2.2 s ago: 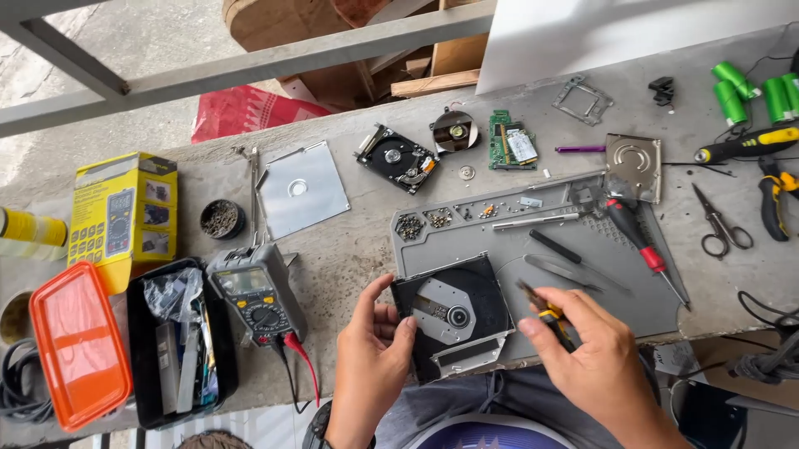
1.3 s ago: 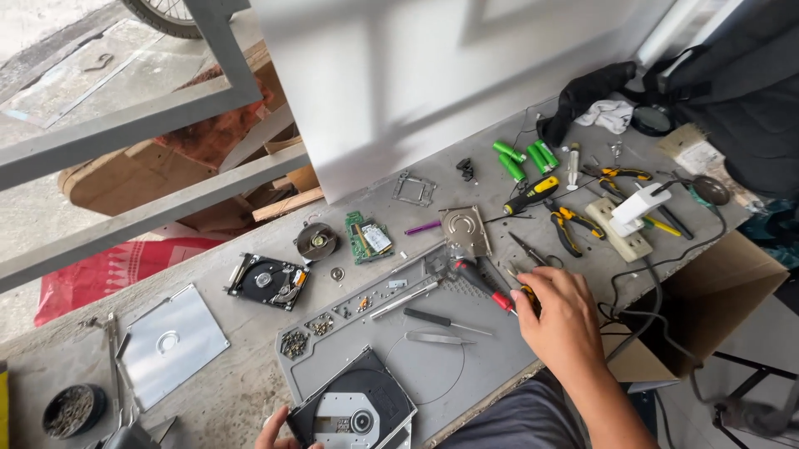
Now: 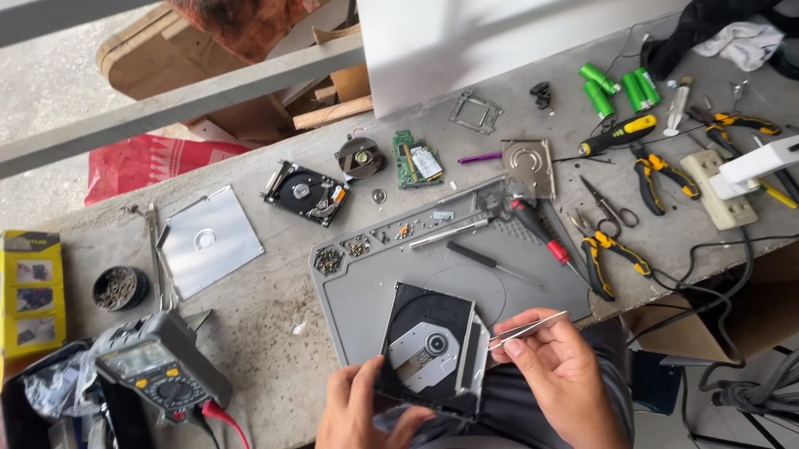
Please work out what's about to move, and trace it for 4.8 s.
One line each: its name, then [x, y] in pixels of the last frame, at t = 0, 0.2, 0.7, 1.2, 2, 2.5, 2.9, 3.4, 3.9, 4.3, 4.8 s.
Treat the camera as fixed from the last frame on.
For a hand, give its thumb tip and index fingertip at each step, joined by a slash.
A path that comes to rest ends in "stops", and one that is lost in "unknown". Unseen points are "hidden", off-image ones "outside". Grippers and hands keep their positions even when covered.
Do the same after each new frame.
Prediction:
slim laptop optical drive: [432, 349] [441, 350] [432, 341] [412, 325] [401, 329] [382, 340] [398, 335] [416, 341] stops
metal tweezers: [527, 329] [534, 352] [528, 376] [517, 366] [514, 367] [490, 412] [517, 378] [525, 356] [484, 333] [476, 322] [465, 308]
left hand: [435, 406]/[379, 359] [451, 408]/[387, 370] [468, 402]/[462, 379] [461, 378]/[451, 358] [445, 392]/[431, 368] [410, 411]/[403, 386] [441, 389]/[427, 370] [441, 386]/[451, 373] stops
right hand: [512, 343]/[511, 330] [515, 366]/[516, 351] [508, 385]/[508, 377] [500, 369]/[501, 362] [496, 378]/[509, 368] [459, 405]/[466, 400] [490, 383]/[499, 377] [501, 364]/[507, 353] [464, 337]/[464, 330] [459, 323]/[458, 317] [452, 311]/[448, 308]

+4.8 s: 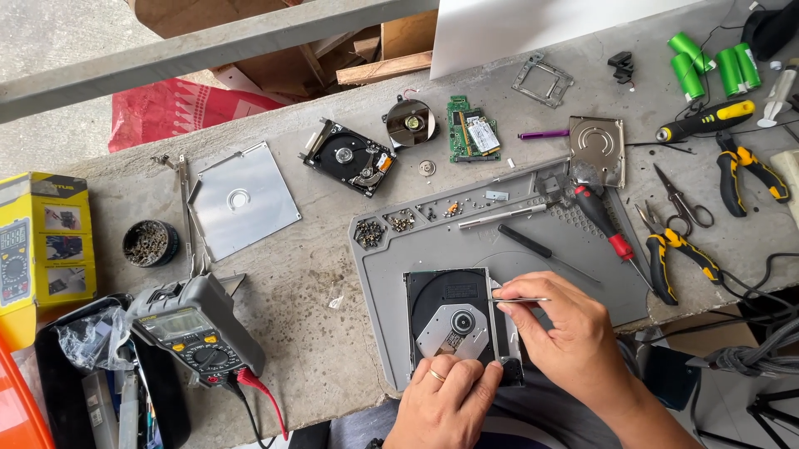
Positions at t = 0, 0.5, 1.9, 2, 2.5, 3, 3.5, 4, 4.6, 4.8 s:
metal tweezers: [519, 299] [535, 314] [550, 284] [550, 284] [546, 283] [545, 285] [543, 284] [547, 272] [528, 269] [530, 273]
left hand: [487, 376]/[495, 361] [485, 376]/[495, 362] [403, 343]/[410, 329] [404, 343]/[410, 329] [403, 343]/[413, 331] [405, 341]/[413, 330] [404, 342]/[414, 331] [406, 343]/[414, 331] [408, 341]/[415, 329] [406, 326]/[408, 302]
right hand: [505, 301]/[503, 298] [505, 313]/[513, 311] [524, 302]/[530, 294] [523, 302]/[529, 295] [519, 302]/[525, 293] [515, 303]/[525, 296] [514, 301]/[523, 295] [524, 290]/[526, 287] [539, 285]/[546, 270] [528, 294]/[525, 280]

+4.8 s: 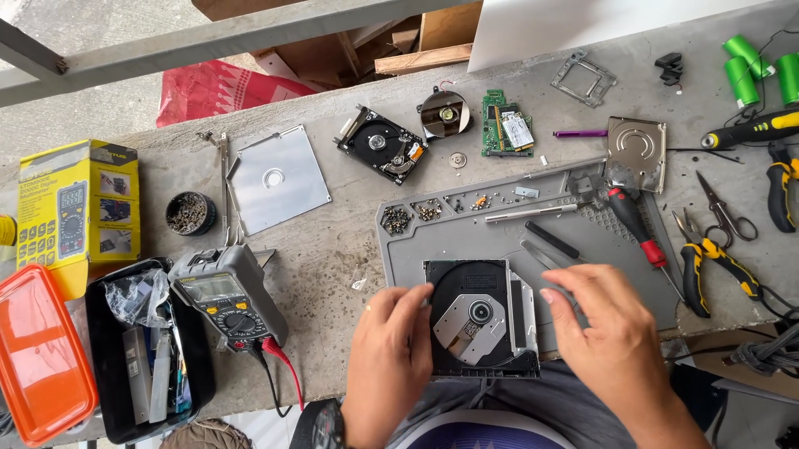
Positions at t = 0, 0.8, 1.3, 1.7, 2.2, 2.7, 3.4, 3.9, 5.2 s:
slim laptop optical drive: [479, 317] [479, 319] [480, 319] [480, 319] [481, 321] [480, 322] [494, 301] [504, 282] [507, 289]
left hand: [425, 311]/[429, 288] [418, 277]/[438, 265] [418, 275]/[435, 266] [420, 270]/[434, 264] [419, 276]/[434, 265] [418, 278]/[434, 267] [424, 255]/[440, 264] [440, 290]/[442, 273] [506, 353]/[437, 247]
right hand: [551, 290]/[549, 276] [534, 285]/[523, 281] [525, 383]/[526, 365] [525, 379]/[522, 362] [515, 384]/[522, 352] [513, 387]/[517, 360] [560, 340]/[552, 314] [595, 284]/[565, 299] [585, 266]/[556, 288]

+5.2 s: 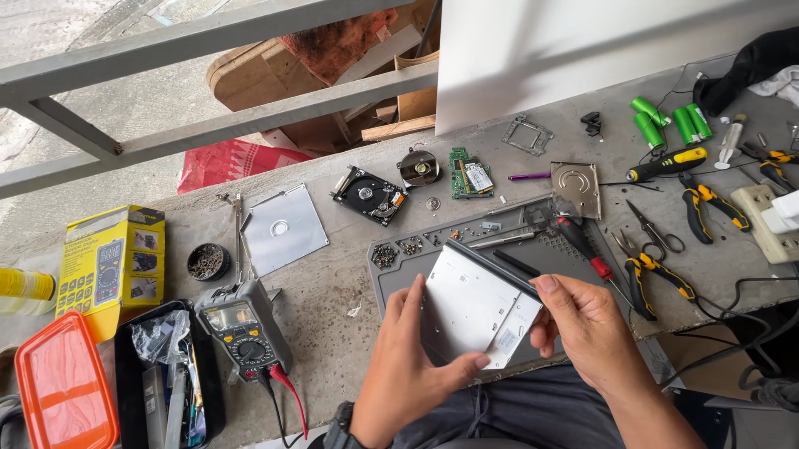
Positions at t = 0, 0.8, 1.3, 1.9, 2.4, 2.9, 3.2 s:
slim laptop optical drive: [481, 306] [472, 297] [483, 298] [446, 299] [452, 317] [464, 379] [484, 410]
left hand: [483, 359]/[420, 275] [443, 313]/[416, 277] [458, 319]/[448, 298] [486, 338]/[379, 251] [460, 321]/[402, 247] [441, 402]/[474, 332] [449, 354]/[486, 358]
right hand: [542, 281]/[523, 304] [528, 291]/[507, 281] [541, 282]/[524, 275] [503, 307]/[498, 296] [512, 324]/[497, 299] [499, 321]/[488, 311] [494, 346]/[484, 346]

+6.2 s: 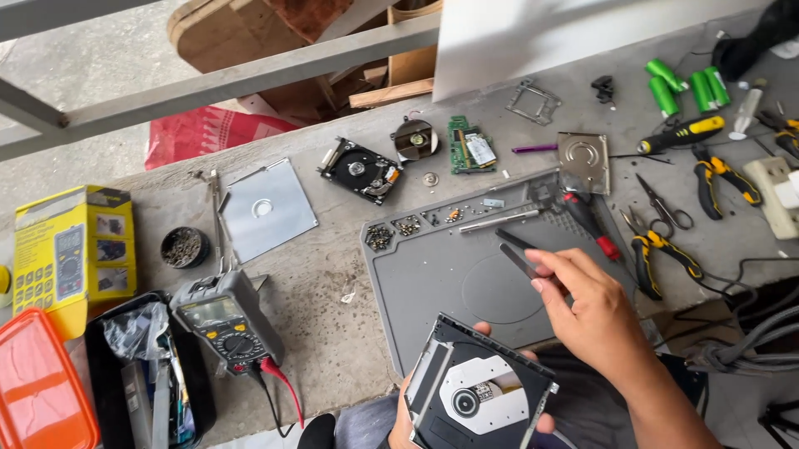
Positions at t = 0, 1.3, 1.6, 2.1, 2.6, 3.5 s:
slim laptop optical drive: [478, 389] [492, 411] [492, 413] [500, 407] stops
metal tweezers: [522, 264] [483, 356] [475, 357] [471, 359] [471, 384] [500, 372]
left hand: [420, 353]/[479, 331] [464, 390]/[487, 375] outside/[468, 368] [471, 364]/[494, 382] [479, 361]/[502, 377] [473, 381]/[489, 376]
right hand: [541, 281]/[529, 255] [477, 349]/[475, 337] [476, 345]/[475, 341] [480, 342]/[474, 342] [496, 340]/[483, 355] [500, 353]/[497, 345]

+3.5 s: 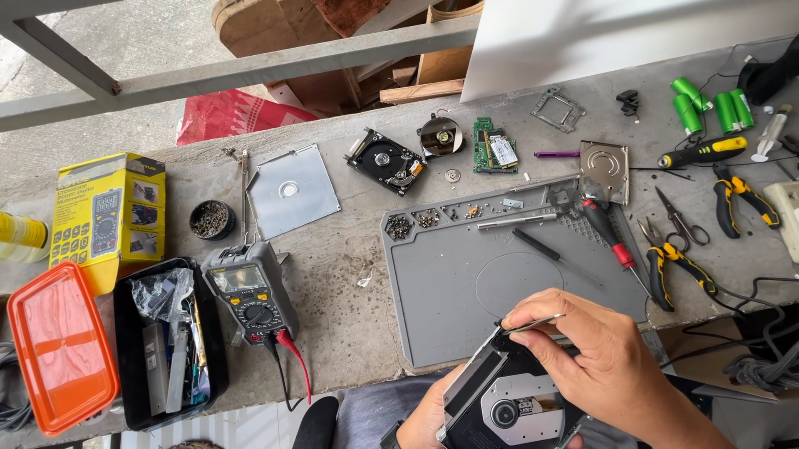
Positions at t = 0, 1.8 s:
metal tweezers: [534, 323] [560, 337]
left hand: [483, 370]/[498, 367] [568, 432]/[572, 381]

